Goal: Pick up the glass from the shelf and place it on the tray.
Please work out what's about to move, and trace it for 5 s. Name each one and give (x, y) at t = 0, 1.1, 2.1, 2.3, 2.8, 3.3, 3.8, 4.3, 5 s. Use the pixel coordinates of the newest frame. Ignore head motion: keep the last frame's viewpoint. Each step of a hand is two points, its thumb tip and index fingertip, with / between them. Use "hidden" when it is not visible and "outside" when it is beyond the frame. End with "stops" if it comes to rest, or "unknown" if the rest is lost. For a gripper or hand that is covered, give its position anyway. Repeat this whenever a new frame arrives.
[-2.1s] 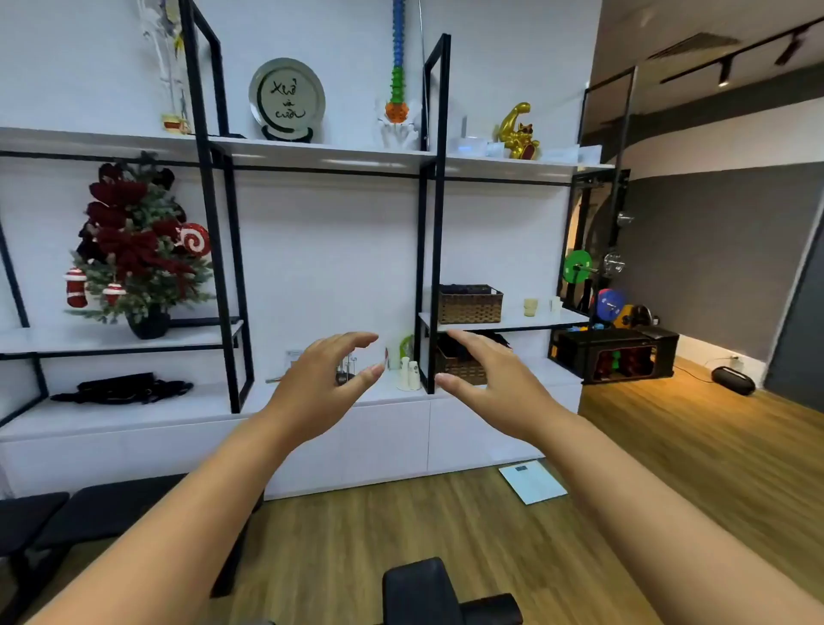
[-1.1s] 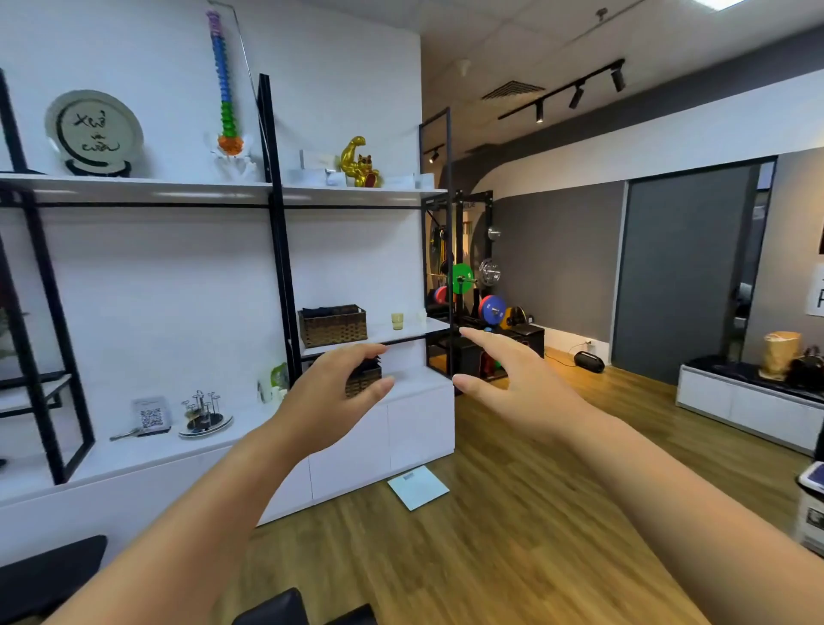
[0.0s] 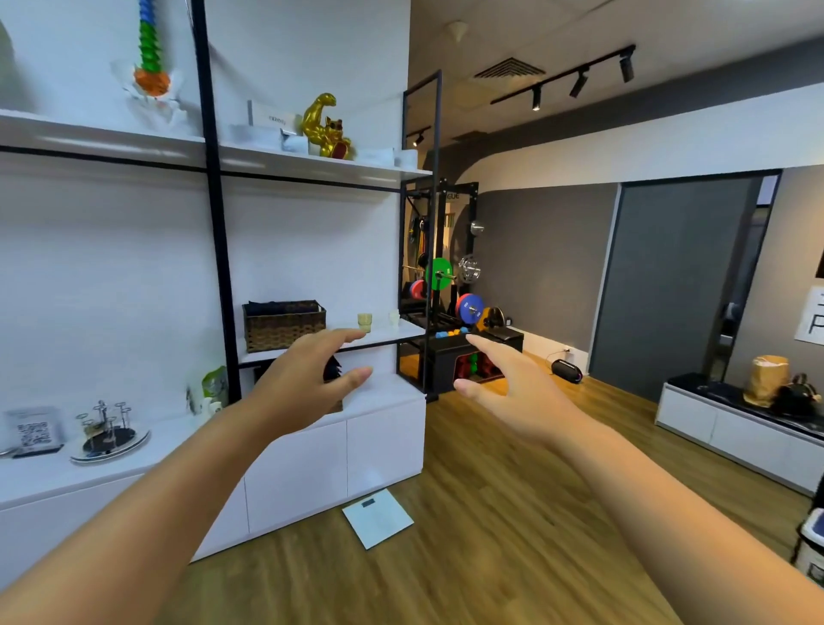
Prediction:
amber-tinted glass tumbler: (364, 322) (364, 322) (364, 322) (364, 322) (364, 322) (364, 322) (364, 322) (365, 320) (364, 303)
left hand: (367, 366)/(363, 330) (426, 312)/(417, 294) (364, 293)/(357, 283) (360, 288)/(353, 280) (352, 290)/(346, 280) (349, 301)/(346, 295) (351, 321)/(348, 315) (352, 327)/(346, 320) (353, 310)/(344, 304)
right hand: (456, 375)/(467, 327) (462, 313)/(461, 290) (388, 295)/(388, 284) (384, 288)/(381, 279) (369, 292)/(366, 283) (361, 303)/(364, 292) (362, 317)/(374, 305) (360, 324)/(367, 317) (361, 306)/(363, 299)

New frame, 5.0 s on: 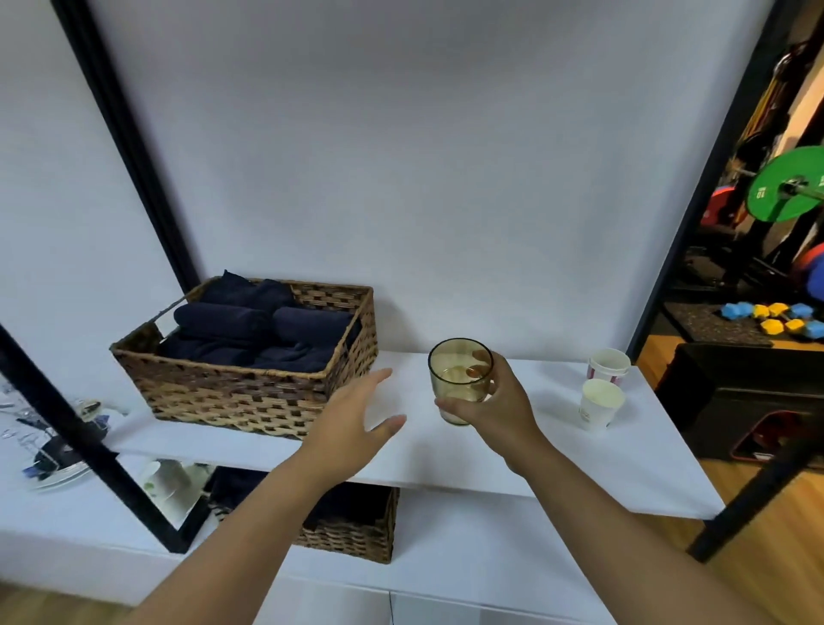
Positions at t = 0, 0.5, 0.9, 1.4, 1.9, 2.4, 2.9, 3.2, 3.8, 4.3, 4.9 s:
amber-tinted glass tumbler: (460, 379) (190, 498) outside outside outside outside outside outside outside (34, 399) (44, 420)
left hand: (397, 412)/(384, 366) (135, 529)/(146, 446) outside outside outside outside outside outside outside outside (6, 449)/(24, 425)
right hand: (432, 404)/(464, 359) (141, 555)/(200, 455) outside outside outside outside outside outside outside/(25, 352) (19, 407)/(42, 380) (32, 430)/(46, 406)

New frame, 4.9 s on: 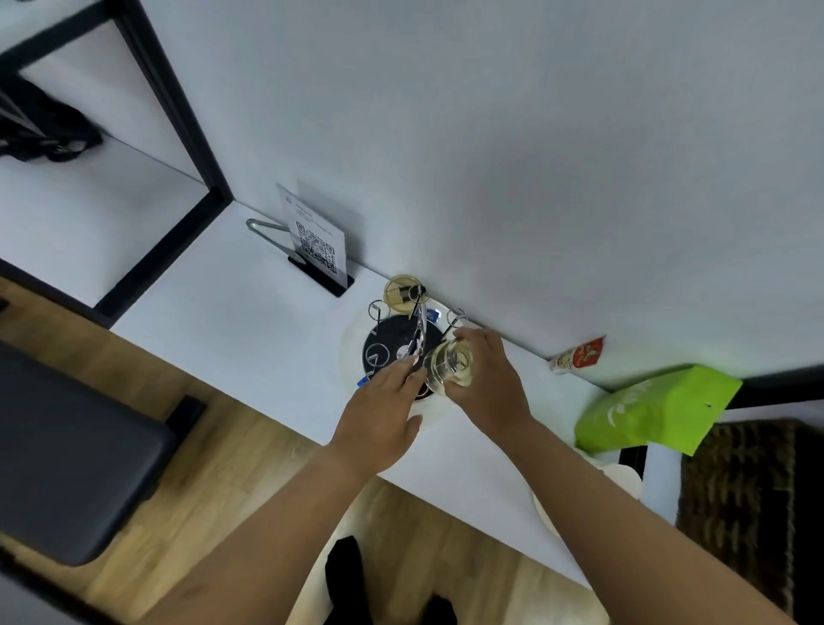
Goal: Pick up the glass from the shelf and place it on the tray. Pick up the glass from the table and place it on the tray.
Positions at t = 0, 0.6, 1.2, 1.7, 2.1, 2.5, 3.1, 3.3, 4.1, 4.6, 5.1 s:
amber-tinted glass tumbler: (449, 365) (444, 380) (436, 386) stops
left hand: (418, 415)/(423, 366) (417, 418)/(421, 369) (411, 420)/(413, 370) (413, 418)/(412, 367) (392, 405)/(382, 359) (384, 400)/(380, 358) (386, 479)/(366, 399) (416, 606)/(379, 476) unknown
right hand: (446, 386)/(456, 341) (438, 400)/(451, 355) (430, 405)/(445, 361) (424, 400)/(445, 351) (436, 403)/(454, 353) (432, 404)/(448, 354) (467, 477)/(474, 392) (534, 594)/(536, 450) unknown

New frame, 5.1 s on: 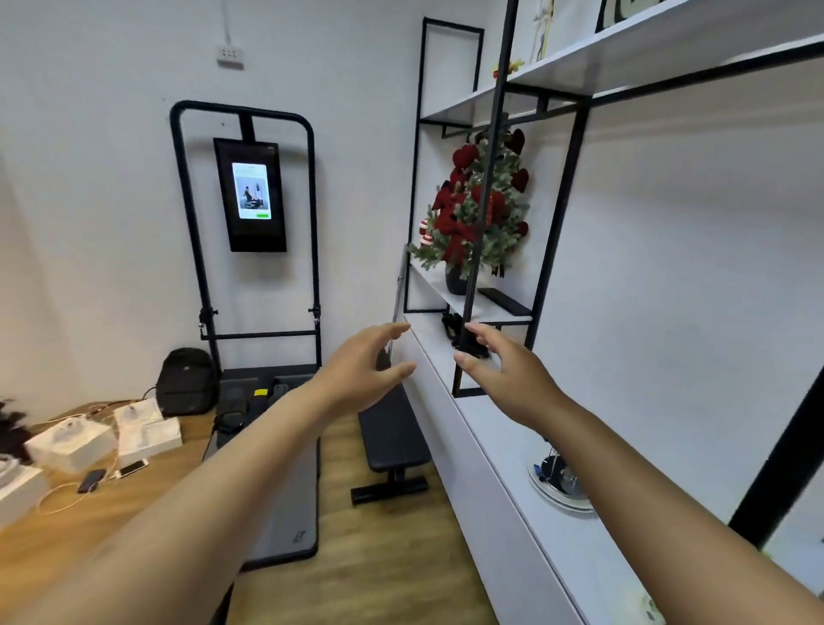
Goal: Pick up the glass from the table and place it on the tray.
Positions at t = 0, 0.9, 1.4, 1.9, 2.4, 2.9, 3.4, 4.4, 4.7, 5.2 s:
left hand: (411, 365)/(405, 322) outside unknown
right hand: (457, 353)/(464, 323) outside unknown

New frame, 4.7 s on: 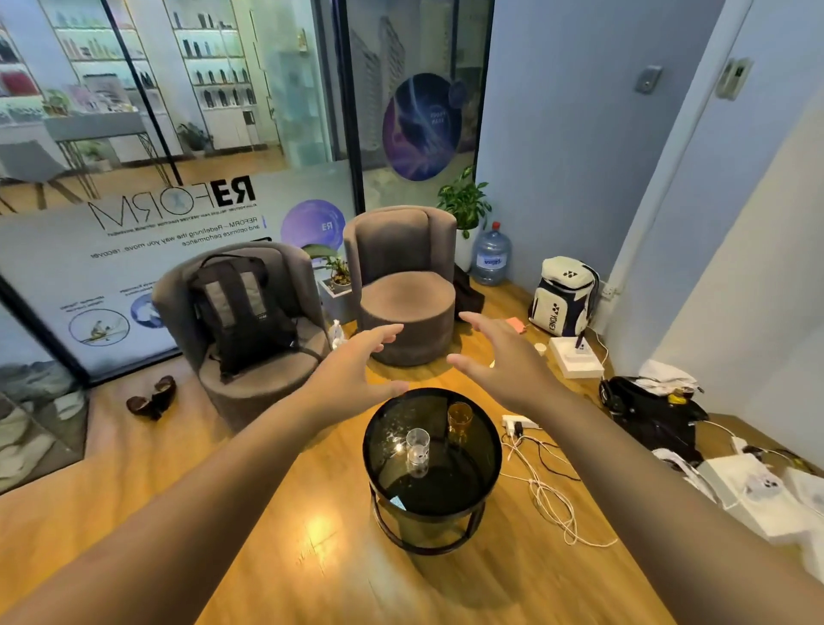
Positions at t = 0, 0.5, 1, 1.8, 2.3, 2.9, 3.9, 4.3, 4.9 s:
clear glass mug: (417, 450) (417, 450) (417, 450) (417, 450) (417, 450) (424, 436) (434, 383) (436, 365) (530, 538)
left hand: (409, 385)/(401, 323) (401, 361)/(400, 322) (403, 389)/(401, 350) (423, 446)/(417, 407) (424, 454)/(422, 419) (427, 442)/(424, 404) (431, 393)/(440, 321) (399, 368)/(429, 286) (405, 424)/(497, 390)
right hand: (448, 353)/(460, 309) (430, 344)/(444, 311) (416, 383)/(437, 357) (420, 446)/(442, 422) (423, 465)/(447, 437) (422, 460)/(449, 432) (407, 394)/(452, 358) (397, 369)/(464, 343) (436, 497)/(589, 528)

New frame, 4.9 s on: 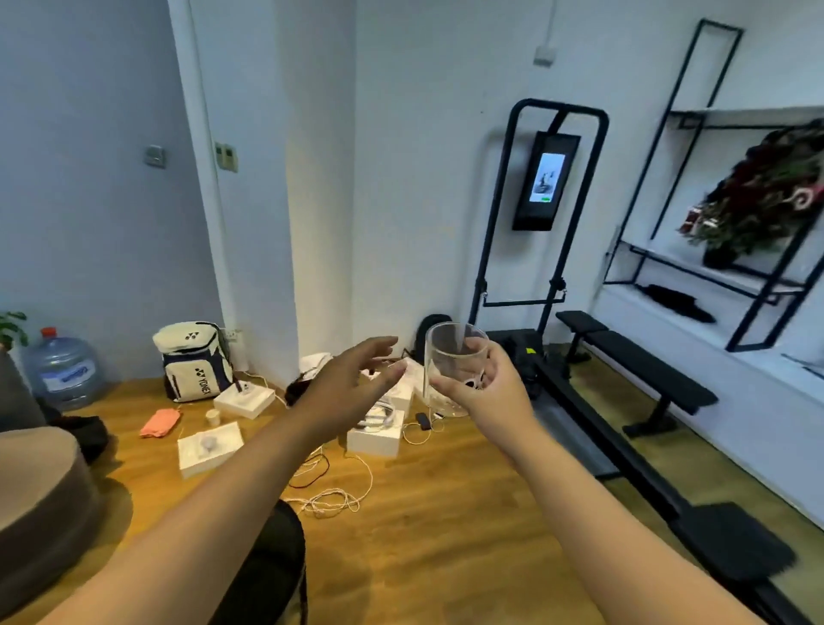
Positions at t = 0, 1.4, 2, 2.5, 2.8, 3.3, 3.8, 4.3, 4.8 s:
clear glass mug: (456, 369) outside outside outside outside outside outside outside outside
left hand: (407, 365)/(403, 336) outside outside outside outside outside outside outside outside
right hand: (437, 378)/(470, 337) outside outside outside outside outside outside outside outside

